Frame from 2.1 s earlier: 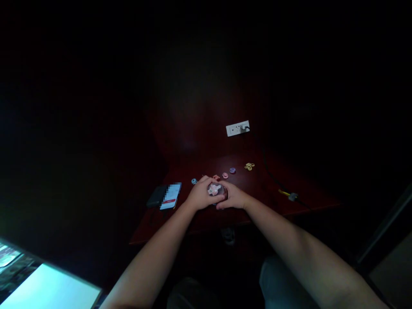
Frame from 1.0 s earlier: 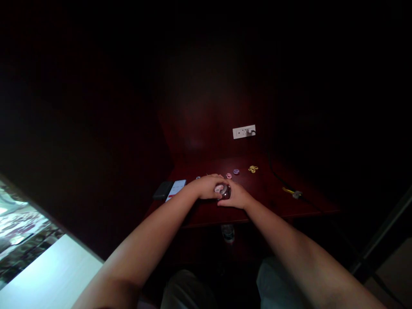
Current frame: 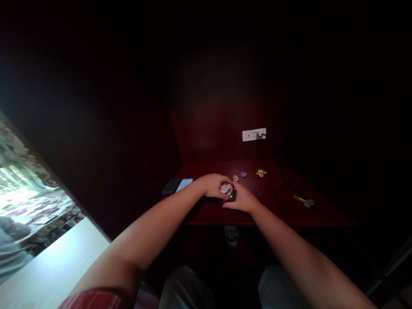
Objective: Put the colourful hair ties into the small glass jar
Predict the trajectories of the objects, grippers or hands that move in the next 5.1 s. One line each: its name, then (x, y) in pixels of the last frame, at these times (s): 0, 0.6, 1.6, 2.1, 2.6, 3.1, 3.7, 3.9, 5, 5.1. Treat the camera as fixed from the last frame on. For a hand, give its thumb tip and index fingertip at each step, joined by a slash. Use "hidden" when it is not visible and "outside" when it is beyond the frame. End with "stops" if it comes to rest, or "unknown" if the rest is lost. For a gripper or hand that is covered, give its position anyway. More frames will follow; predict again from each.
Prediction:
round jar lid with white cross: (226, 188) (226, 189) (190, 191) (197, 199) hidden hidden (190, 196) stops
single pale blue hair tie: hidden hidden (203, 190) (203, 190) hidden hidden (215, 183) (220, 184) hidden hidden
left hand: (227, 199)/(232, 185) (228, 202)/(233, 186) (201, 196)/(194, 186) (202, 208)/(197, 195) (215, 198)/(207, 192) (208, 193)/(206, 191) (216, 185)/(215, 182) (220, 184)/(219, 181) (206, 178)/(208, 170) (207, 178)/(210, 173)

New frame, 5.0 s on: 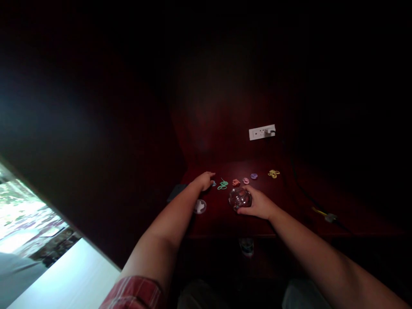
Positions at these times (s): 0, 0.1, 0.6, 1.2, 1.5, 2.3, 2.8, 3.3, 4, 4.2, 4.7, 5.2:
bunch of light blue hair ties: (213, 183) (213, 183) (211, 183) (210, 182) (223, 178) (223, 193) (224, 182) (231, 187) (228, 182) (228, 182) (228, 188) (229, 189)
left hand: (213, 182)/(215, 174) (215, 183)/(217, 176) (212, 186)/(215, 185) (213, 182)/(213, 181) (225, 176)/(224, 172) (224, 187)/(220, 185) (231, 181)/(234, 180) (240, 186)/(243, 185) (233, 186)/(236, 181) (234, 184)/(235, 182) (233, 187)/(235, 191) (238, 190)/(237, 195)

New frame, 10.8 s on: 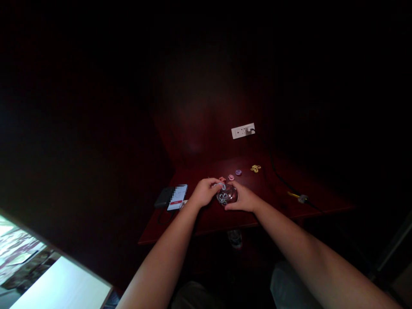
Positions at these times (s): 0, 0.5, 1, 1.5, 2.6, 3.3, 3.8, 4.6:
bunch of light blue hair ties: (221, 185) (219, 186) (218, 187) (212, 184) hidden hidden hidden hidden
left hand: (223, 185)/(226, 184) (223, 187)/(221, 183) (218, 186)/(219, 184) (219, 185)/(219, 181) (222, 189)/(219, 187) (206, 186)/(207, 181) (208, 189)/(215, 177) (214, 184)/(212, 185)

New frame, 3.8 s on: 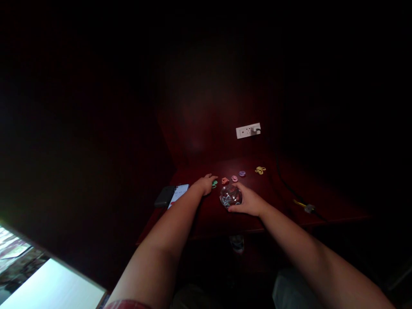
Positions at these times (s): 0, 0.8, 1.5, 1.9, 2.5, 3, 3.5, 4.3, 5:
bunch of green hair ties: (214, 184) (213, 182) (212, 181) (219, 175) (222, 182) (224, 189) (223, 185) stops
left hand: (210, 190)/(217, 177) (216, 185)/(214, 185) (214, 175)/(214, 176) (224, 178)/(219, 171) (229, 184)/(230, 184) (227, 190)/(231, 192) (225, 185)/(231, 189) (224, 184)/(228, 187) (230, 187)/(229, 186)

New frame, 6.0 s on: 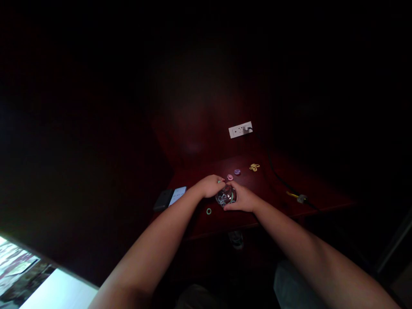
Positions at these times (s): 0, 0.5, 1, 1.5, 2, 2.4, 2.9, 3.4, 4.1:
bunch of green hair ties: (220, 181) hidden hidden hidden (210, 184) (215, 184) hidden hidden hidden
single green hair tie: (209, 211) (209, 211) (209, 211) (208, 208) (214, 185) (223, 187) hidden hidden hidden
left hand: (225, 184)/(223, 190) (222, 179)/(220, 188) (204, 205)/(206, 206) (213, 212)/(209, 213) (216, 185)/(216, 188) (222, 184)/(222, 187) unknown

